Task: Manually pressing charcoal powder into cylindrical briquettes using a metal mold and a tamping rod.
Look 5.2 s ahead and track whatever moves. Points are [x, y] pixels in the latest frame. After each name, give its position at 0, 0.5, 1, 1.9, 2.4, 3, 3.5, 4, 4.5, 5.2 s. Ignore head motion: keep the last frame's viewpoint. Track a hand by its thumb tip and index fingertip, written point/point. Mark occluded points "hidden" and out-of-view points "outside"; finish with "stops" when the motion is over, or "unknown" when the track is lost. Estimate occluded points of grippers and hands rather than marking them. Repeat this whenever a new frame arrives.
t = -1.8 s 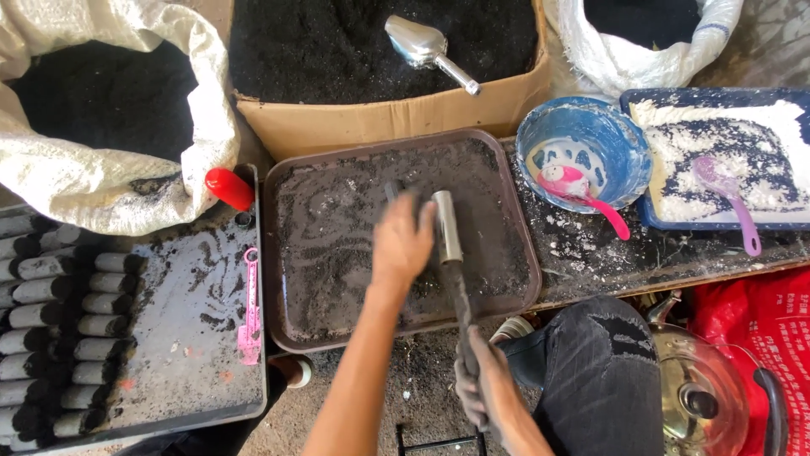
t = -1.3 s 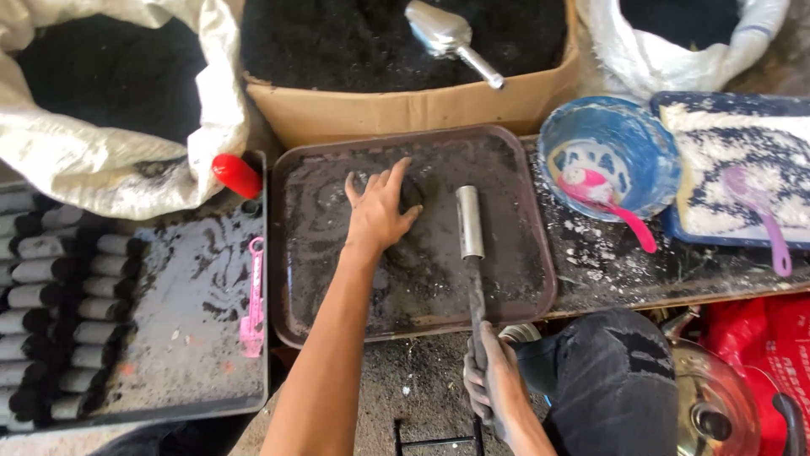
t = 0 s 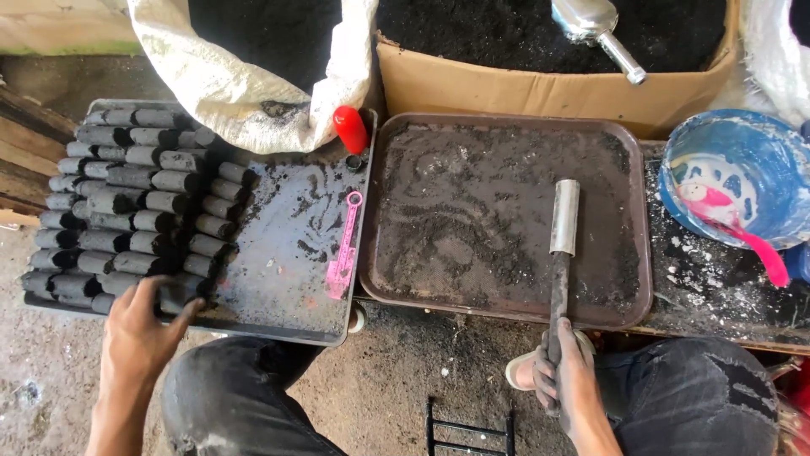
cylindrical charcoal briquette: [177, 298] [197, 318] [194, 311] [204, 310] stops
silver metal tube mold: [564, 217] [561, 218] [565, 216] [471, 217] [395, 193] [393, 205] [394, 199] [396, 199] [384, 192] [384, 184]
dark tamping rod: [558, 304] [556, 305] [559, 305] [504, 309] [530, 239] [492, 137] [510, 141] stops
left hand: [201, 307]/[175, 290] [222, 323]/[190, 307] [210, 303]/[191, 302] [451, 205]/[487, 198] [406, 207]/[403, 199] [417, 225]/[402, 212] [418, 219]/[404, 207] [421, 220]/[405, 206] [405, 210]/[391, 197] [406, 203]/[391, 194]
right hand: [565, 331]/[541, 361] [560, 325]/[536, 349] [559, 322]/[540, 353] [522, 343]/[515, 348] [561, 305]/[565, 314] [555, 154]/[566, 146] [611, 239]/[596, 208] [578, 328]/[593, 308] [521, 279]/[533, 231] [416, 244]/[439, 182]

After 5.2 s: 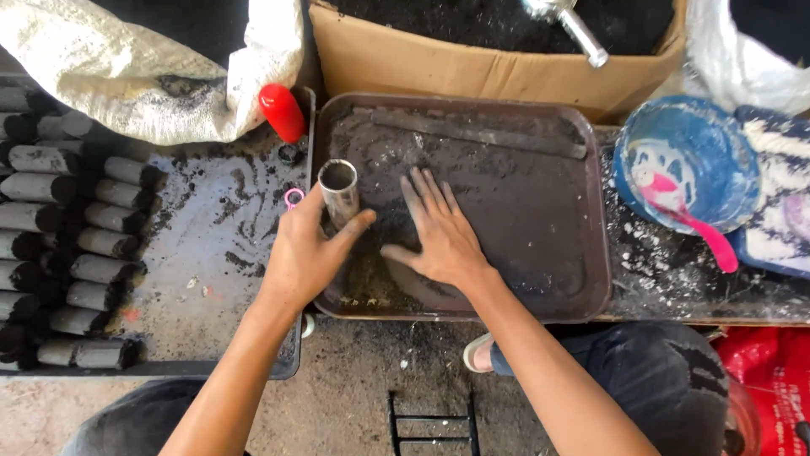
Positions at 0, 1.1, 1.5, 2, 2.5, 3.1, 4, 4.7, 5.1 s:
silver metal tube mold: [339, 194] [313, 175] [309, 172] [313, 171] [316, 175] [378, 224] [369, 211] [341, 227] [330, 206]
left hand: [370, 217]/[349, 205] [347, 202]/[328, 187] [347, 198]/[326, 189] [350, 202]/[327, 189] [355, 203]/[334, 189] [410, 238]/[392, 223] [396, 231]/[383, 208] [379, 219]/[368, 198] [362, 215]/[343, 191]
right hand: [379, 256]/[402, 182] [377, 250]/[456, 198] [379, 197]/[411, 151] [418, 167]/[428, 143] [461, 178]/[477, 154] [446, 210]/[450, 183] [470, 197]/[466, 180] [292, 162]/[294, 148] [295, 171]/[294, 168]

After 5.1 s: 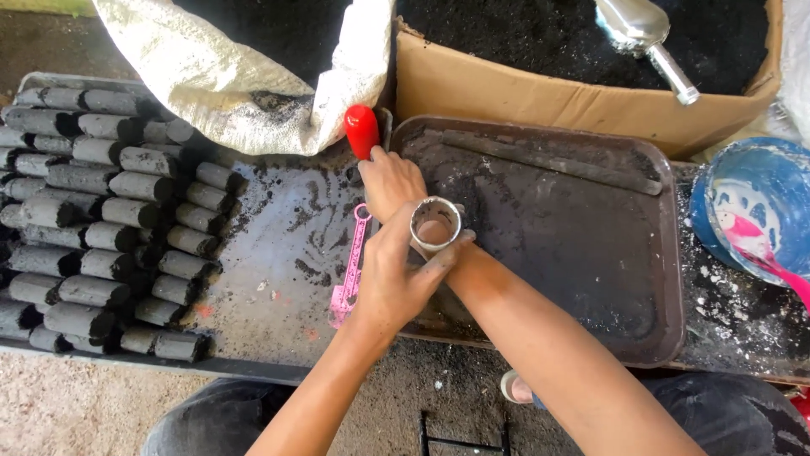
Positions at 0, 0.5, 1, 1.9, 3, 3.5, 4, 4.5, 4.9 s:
silver metal tube mold: [434, 228] [411, 206] [393, 195] [371, 179] [383, 174] [399, 185] [409, 185] [407, 185] [416, 192]
left hand: [464, 239]/[448, 214] [454, 220]/[434, 199] [441, 207]/[421, 188] [424, 195]/[405, 173] [433, 192]/[411, 169] [440, 200]/[424, 183] [447, 209]/[430, 192] [449, 208]/[432, 193] [455, 214]/[437, 198]
right hand: [373, 186]/[372, 183] [435, 175]/[432, 173] [492, 196]/[486, 189] [395, 368]/[386, 313] [401, 163]/[420, 124] [410, 240]/[403, 221] [436, 224]/[444, 180] [419, 284]/[406, 242] [468, 303]/[450, 281]

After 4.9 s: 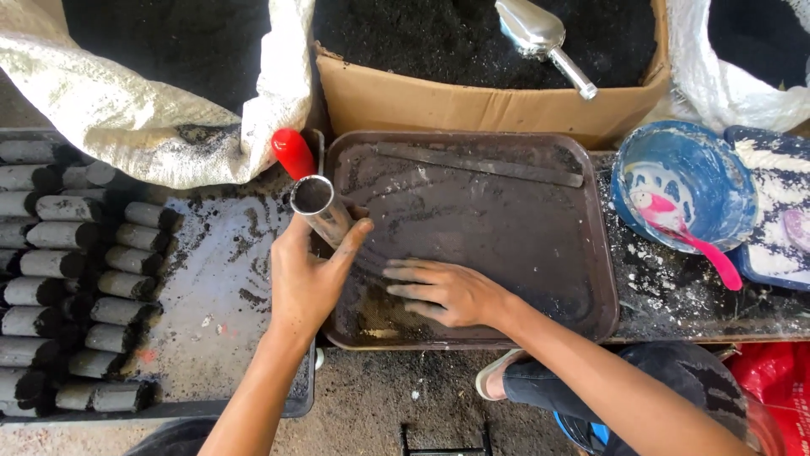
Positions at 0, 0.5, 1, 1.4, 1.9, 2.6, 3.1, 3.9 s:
silver metal tube mold: [324, 212] [330, 215] [339, 219] [365, 239] [466, 240] [480, 238] [470, 243] [470, 242]
left hand: [364, 228]/[346, 214] [368, 232]/[351, 220] [379, 235]/[355, 225] [401, 250]/[381, 228] [491, 235]/[480, 234] [500, 238]/[488, 234] [494, 237]/[489, 246] [480, 245]/[468, 241]
right hand: [406, 311]/[386, 292] [410, 308]/[405, 295] [415, 308]/[421, 298] [415, 291]/[435, 294] [560, 199]/[538, 228] [515, 163]/[503, 181] [481, 215]/[473, 224] [373, 266]/[368, 239]

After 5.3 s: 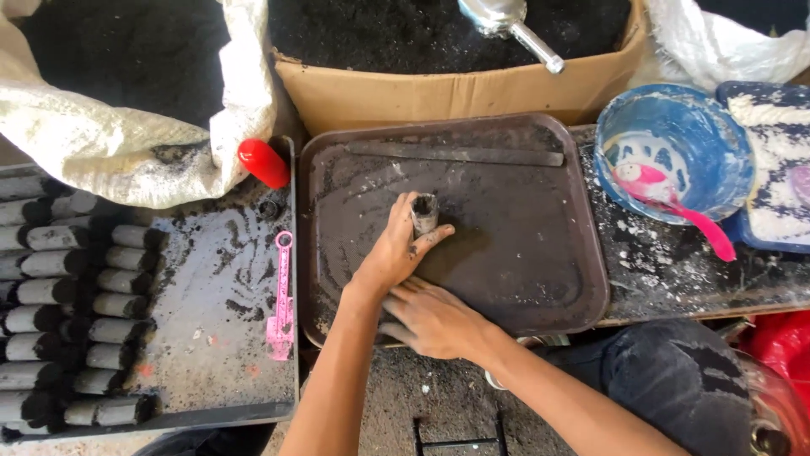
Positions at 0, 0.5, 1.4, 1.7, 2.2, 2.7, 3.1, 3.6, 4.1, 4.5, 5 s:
silver metal tube mold: [424, 215] [420, 222] stops
left hand: [451, 235]/[432, 213] [447, 229]/[428, 224] [443, 230]/[431, 231] [441, 229]/[428, 234] [443, 231]/[431, 233] [444, 230]/[429, 236] [442, 230]/[428, 233] [446, 229]/[425, 223] [442, 236]/[422, 213] [447, 240]/[424, 214] [448, 233]/[423, 223]
right hand: [383, 326]/[382, 303] [371, 349]/[377, 352] [501, 321]/[519, 281] [508, 352]/[481, 300] [506, 351]/[485, 315] [516, 356]/[487, 319] [521, 368]/[491, 321] [530, 292]/[534, 285] [419, 221]/[402, 217] [448, 239]/[447, 219] [524, 225]/[538, 205]

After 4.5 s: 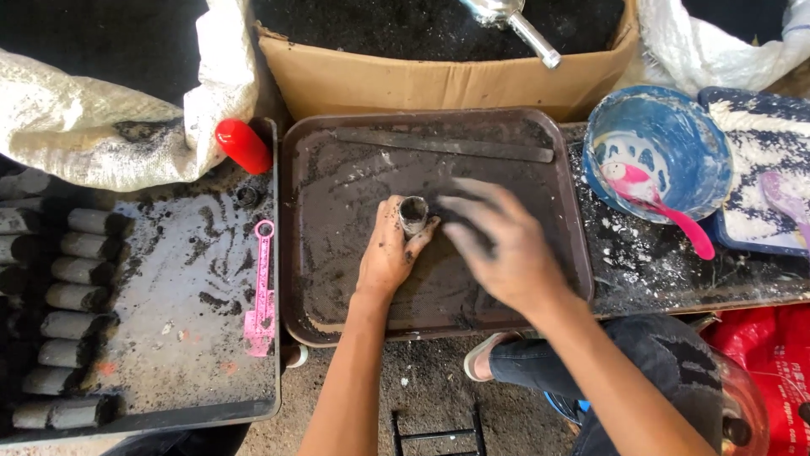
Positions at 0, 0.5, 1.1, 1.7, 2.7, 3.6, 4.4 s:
silver metal tube mold: [413, 217] [412, 219] [411, 215] [411, 215] [410, 218] [398, 245] [402, 260]
dark tamping rod: [445, 144] [445, 144] [445, 144] [446, 143] [435, 125] stops
left hand: [440, 233]/[416, 205] [442, 225]/[417, 214] [441, 222]/[418, 216] [441, 222]/[418, 212] [438, 226]/[415, 217] [431, 254]/[411, 233] [421, 278]/[405, 255]
right hand: [448, 231]/[446, 210] [520, 219]/[532, 200] [492, 138]/[504, 136] [429, 147]/[423, 136] [441, 175]/[440, 150] [335, 174]/[321, 160] [401, 174]/[385, 170]

